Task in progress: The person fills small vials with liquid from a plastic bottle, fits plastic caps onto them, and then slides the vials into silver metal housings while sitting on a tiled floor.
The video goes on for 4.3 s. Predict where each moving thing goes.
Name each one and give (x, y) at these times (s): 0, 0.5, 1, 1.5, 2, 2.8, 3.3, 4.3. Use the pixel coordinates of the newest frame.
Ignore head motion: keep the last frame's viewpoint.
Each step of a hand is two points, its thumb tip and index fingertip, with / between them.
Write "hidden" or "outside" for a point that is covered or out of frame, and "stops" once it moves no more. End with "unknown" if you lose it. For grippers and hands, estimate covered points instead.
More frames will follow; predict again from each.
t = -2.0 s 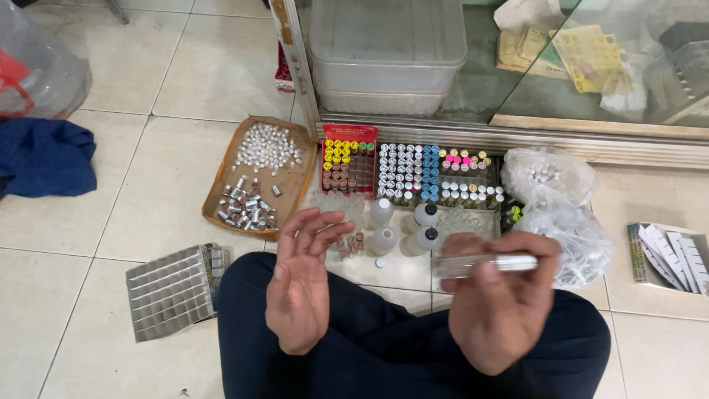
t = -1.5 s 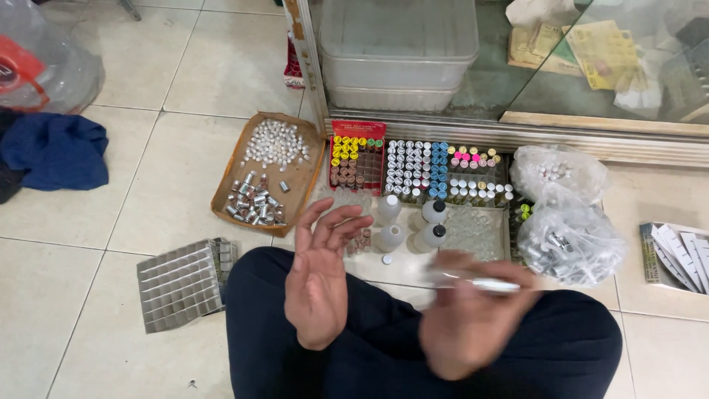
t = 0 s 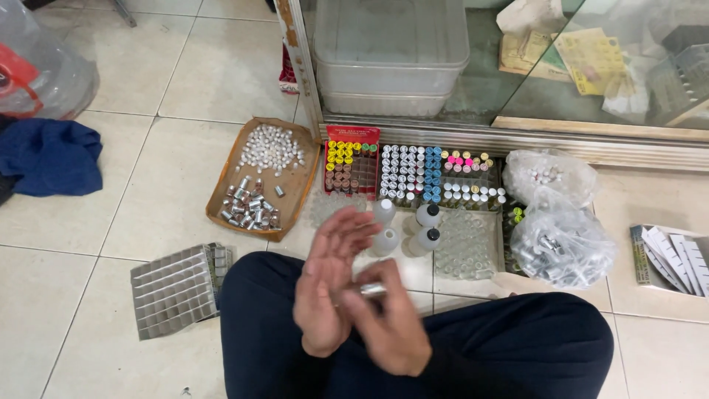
glass vial with silver cap: (360, 292) (414, 281) (482, 273) (382, 247) (374, 239) (378, 219) (358, 193) (386, 185)
left hand: (304, 260)/(344, 219) (300, 261)/(338, 218) (290, 250)/(327, 212) (365, 250)/(376, 228) (366, 246)/(368, 230) (372, 225)/(371, 209) (344, 195)/(357, 193) (382, 187)/(388, 190)
right hand: (387, 287)/(405, 276) (407, 285)/(413, 270) (457, 274)/(466, 263) (368, 251)/(374, 248) (373, 241)/(371, 233) (439, 200)/(444, 229) (441, 185)/(435, 180) (398, 183)/(393, 184)

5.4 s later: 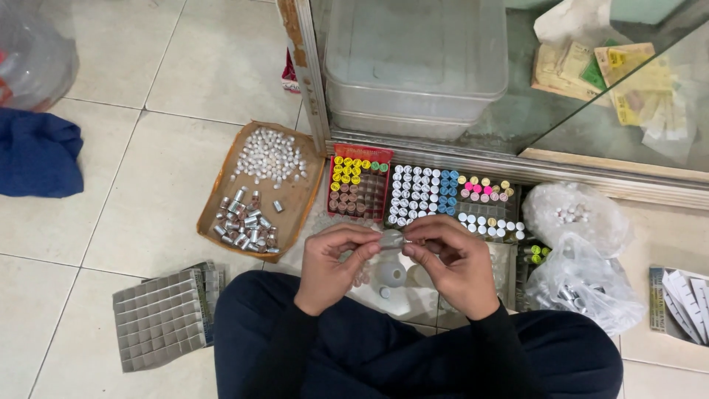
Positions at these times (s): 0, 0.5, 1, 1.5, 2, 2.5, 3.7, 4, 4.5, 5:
glass vial with silver cap: (388, 239) (351, 251) (328, 276) (334, 278) (336, 278) (335, 278) hidden hidden hidden hidden
clear glass vial: hidden hidden hidden hidden hidden hidden (320, 266) (314, 265) (303, 251) (303, 247)
left hand: (381, 246)/(380, 235) (356, 261)/(356, 242) (329, 284)/(332, 275) (335, 282)/(335, 277) (335, 282)/(335, 277) (331, 284)/(334, 277) (322, 271)/(325, 262) (321, 270)/(318, 261) (312, 253)/(307, 247) (313, 250)/(309, 239)
right hand: (404, 248)/(406, 237) (358, 258)/(353, 241) (396, 235)/(389, 229) (403, 234)/(399, 230) (414, 231)/(409, 227) (408, 236)/(405, 233) (416, 240)/(410, 235) (408, 273)/(403, 260) (399, 292)/(398, 268) (393, 296)/(390, 263)

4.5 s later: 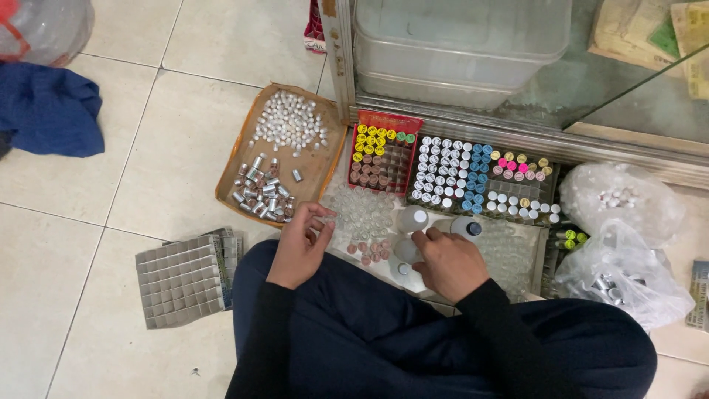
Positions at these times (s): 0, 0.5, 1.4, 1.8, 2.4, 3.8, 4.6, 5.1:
clear glass vial: (322, 221) (323, 217) (399, 209) (455, 197) (470, 174) (461, 185) stops
open translucent plastic bottle: (408, 250) (405, 254) (561, 174) hidden outside (553, 30) (544, 45) (542, 47)
left hand: (331, 224)/(327, 217) (332, 220)/(329, 209) (412, 216)/(418, 199) (468, 209)/(470, 184) (480, 186)/(486, 168) (472, 196)/(474, 176) stops
right hand: (419, 268)/(418, 243) (411, 272)/(411, 238) (484, 231)/(503, 172) (558, 194)/(587, 131) (520, 169)/(556, 125) (504, 176)/(508, 148) (508, 177)/(505, 152) (514, 177)/(508, 151)

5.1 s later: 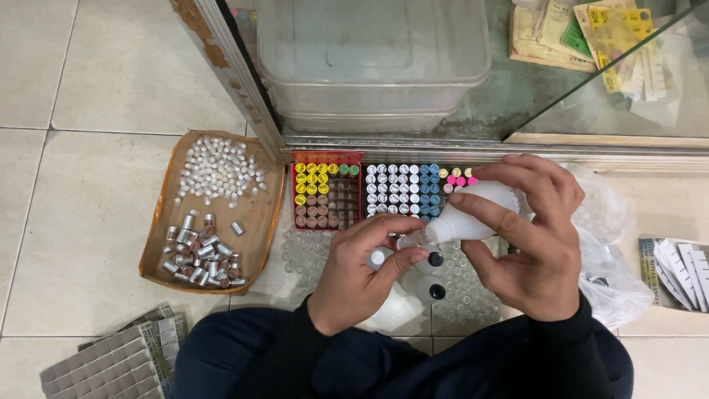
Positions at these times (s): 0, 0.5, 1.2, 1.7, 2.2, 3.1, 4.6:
clear glass vial: (411, 241) (412, 240) (414, 241) (415, 241) (410, 239) (298, 340) (299, 325)
open translucent plastic bottle: (473, 214) (478, 214) (479, 214) (477, 216) (466, 210) (382, 307) (374, 293)
left hand: (425, 252)/(424, 226) (425, 252)/(425, 225) (426, 254)/(426, 227) (426, 255)/(427, 227) (419, 254)/(418, 227) (308, 344)/(303, 324) (309, 329)/(303, 313)
right hand: (466, 220)/(455, 197) (463, 223)/(457, 199) (467, 221)/(459, 201) (469, 223)/(461, 201) (443, 236)/(468, 179) (372, 324)/(381, 285) (498, 258)/(493, 229)

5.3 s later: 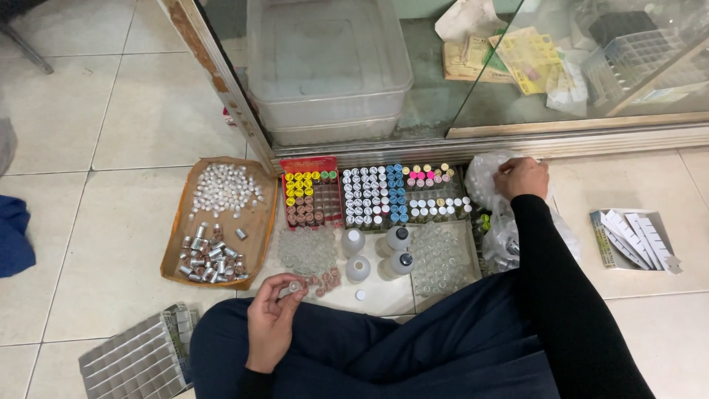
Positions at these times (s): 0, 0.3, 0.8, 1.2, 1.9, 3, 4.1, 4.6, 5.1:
clear glass vial: (291, 288) (289, 292) (313, 321) (314, 360) (320, 355) (319, 318) (195, 269) (189, 265) (209, 267)
small plastic roller cap: hidden hidden (375, 277) (298, 394) (322, 360) (322, 320) (196, 259) (189, 256) (211, 258)
silver metal cap: (240, 234) (240, 234) (240, 234) (240, 234) (240, 234) (240, 234) (240, 234) (240, 226) (240, 216)
left hand: (302, 291)/(298, 281) (300, 293)/(298, 282) (320, 328)/(323, 310) (314, 374)/(322, 340) (312, 366)/(329, 364) (317, 320)/(324, 313) (195, 274)/(200, 263) (189, 272)/(195, 261) (214, 269)/(214, 256)
right hand: (500, 175)/(501, 172) (508, 156)/(512, 156) (388, 282)/(375, 275) (319, 386)/(303, 391) (353, 370)/(316, 368) (320, 334)/(323, 330) (260, 235)/(259, 234) (238, 238)/(241, 230) (251, 221)/(240, 214)

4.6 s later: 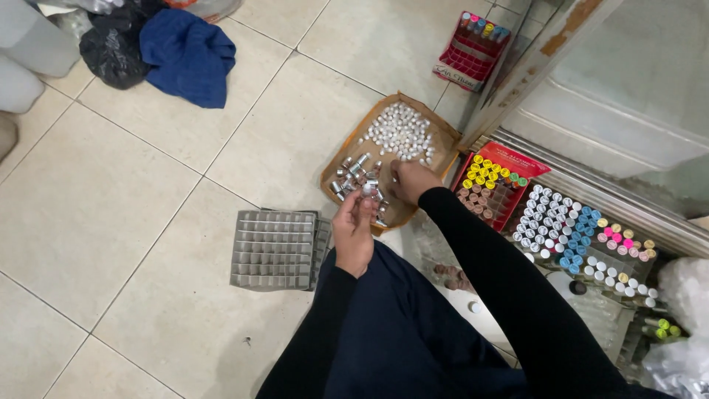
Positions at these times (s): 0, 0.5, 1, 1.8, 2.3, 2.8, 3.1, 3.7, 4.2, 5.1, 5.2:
clear glass vial: (367, 193) (385, 207) (509, 268) (595, 317) (606, 329) (605, 332) (600, 326) (583, 320) (571, 317) (646, 365) outside
small plastic roller cap: (371, 185) (392, 199) (526, 269) hidden hidden hidden hidden hidden hidden hidden hidden
silver metal cap: (418, 182) (437, 177) (563, 278) (595, 309) (632, 335) (624, 334) (621, 329) (602, 322) (608, 317) outside outside
left hand: (365, 200)/(372, 192) (389, 211)/(393, 199) (497, 273)/(520, 259) (600, 327)/(606, 306) (611, 336)/(621, 317) (609, 337)/(619, 324) (604, 330)/(614, 319) (583, 322)/(597, 314) (587, 332)/(583, 309) (493, 266)/(541, 262) (480, 265)/(528, 250)
right hand: (392, 186)/(396, 179) (440, 186)/(435, 174) (571, 291)/(575, 273) (609, 317)/(603, 299) (686, 353)/(630, 293) (678, 340)/(592, 329) (629, 338)/(614, 319) (600, 328)/(587, 307) (628, 321)/(589, 311) (700, 394)/(696, 370) outside

